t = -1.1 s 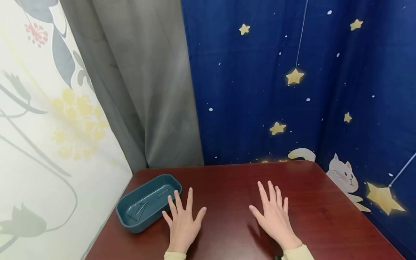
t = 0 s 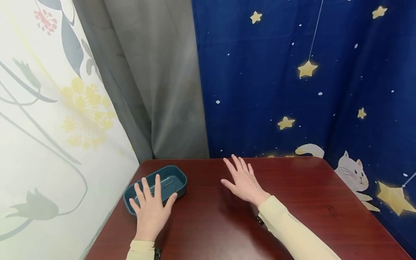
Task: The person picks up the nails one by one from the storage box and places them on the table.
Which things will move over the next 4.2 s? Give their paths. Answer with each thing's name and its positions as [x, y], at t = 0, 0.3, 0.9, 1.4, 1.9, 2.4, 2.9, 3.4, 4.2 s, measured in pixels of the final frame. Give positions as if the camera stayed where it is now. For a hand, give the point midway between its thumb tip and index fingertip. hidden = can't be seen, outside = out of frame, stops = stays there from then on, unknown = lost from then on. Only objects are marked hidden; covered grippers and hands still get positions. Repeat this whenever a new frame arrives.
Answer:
teal plastic storage box: [156, 188] [156, 188] [156, 188] [156, 188] [157, 190] [165, 189] [176, 186] [191, 182] [216, 180]
right hand: [219, 170] [206, 170] [186, 173] [180, 174] [179, 176] [184, 178] unknown

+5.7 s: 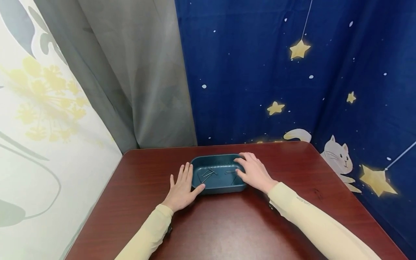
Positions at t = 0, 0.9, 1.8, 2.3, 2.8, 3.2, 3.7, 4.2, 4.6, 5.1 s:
thin metal nail: [231, 172] hidden [226, 173] [228, 172] [231, 168] [238, 162] [249, 166] [259, 174] [264, 182] [267, 186]
right hand: [231, 166] [224, 172] [226, 174] [226, 174] [229, 169] [236, 164] [248, 166] [258, 174] [262, 182] [264, 186]

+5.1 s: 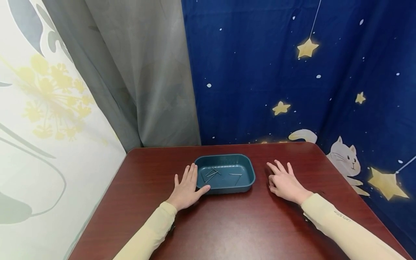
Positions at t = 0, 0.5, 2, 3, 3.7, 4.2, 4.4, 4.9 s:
right hand: [269, 187] [270, 188] [268, 175] [245, 165] [230, 171] [229, 175] stops

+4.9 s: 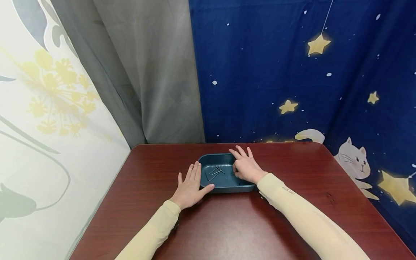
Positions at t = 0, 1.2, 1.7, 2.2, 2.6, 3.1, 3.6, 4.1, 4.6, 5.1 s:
thin metal nail: [236, 173] [237, 171] [246, 167] [249, 165] [257, 164] [267, 168] [277, 177] [281, 185] stops
right hand: [232, 175] [234, 172] [242, 168] [246, 166] [254, 165] [265, 169] [275, 179] [279, 185] stops

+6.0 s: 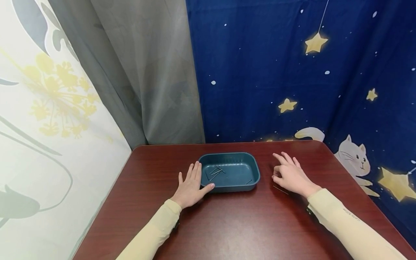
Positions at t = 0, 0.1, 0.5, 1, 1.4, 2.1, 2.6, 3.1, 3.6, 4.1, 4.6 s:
thin metal nail: [250, 181] [250, 181] [250, 181] [250, 181] hidden hidden hidden [239, 180] [235, 178] [236, 175] [242, 170]
right hand: [273, 179] [271, 178] [262, 173] [248, 172] [245, 177] [241, 177] [240, 174] [236, 176] [233, 179] [234, 176] [240, 171]

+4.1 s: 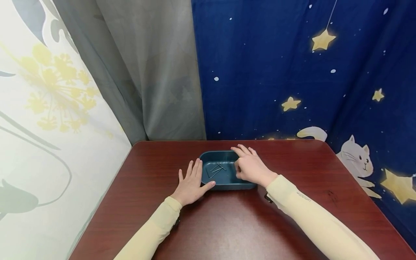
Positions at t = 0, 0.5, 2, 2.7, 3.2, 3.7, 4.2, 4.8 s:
thin metal nail: [238, 173] [244, 169] [280, 174] [284, 180] [285, 181] stops
right hand: [236, 174] [241, 170] [280, 175] [284, 181] [285, 182] [285, 183] [280, 175] [263, 162]

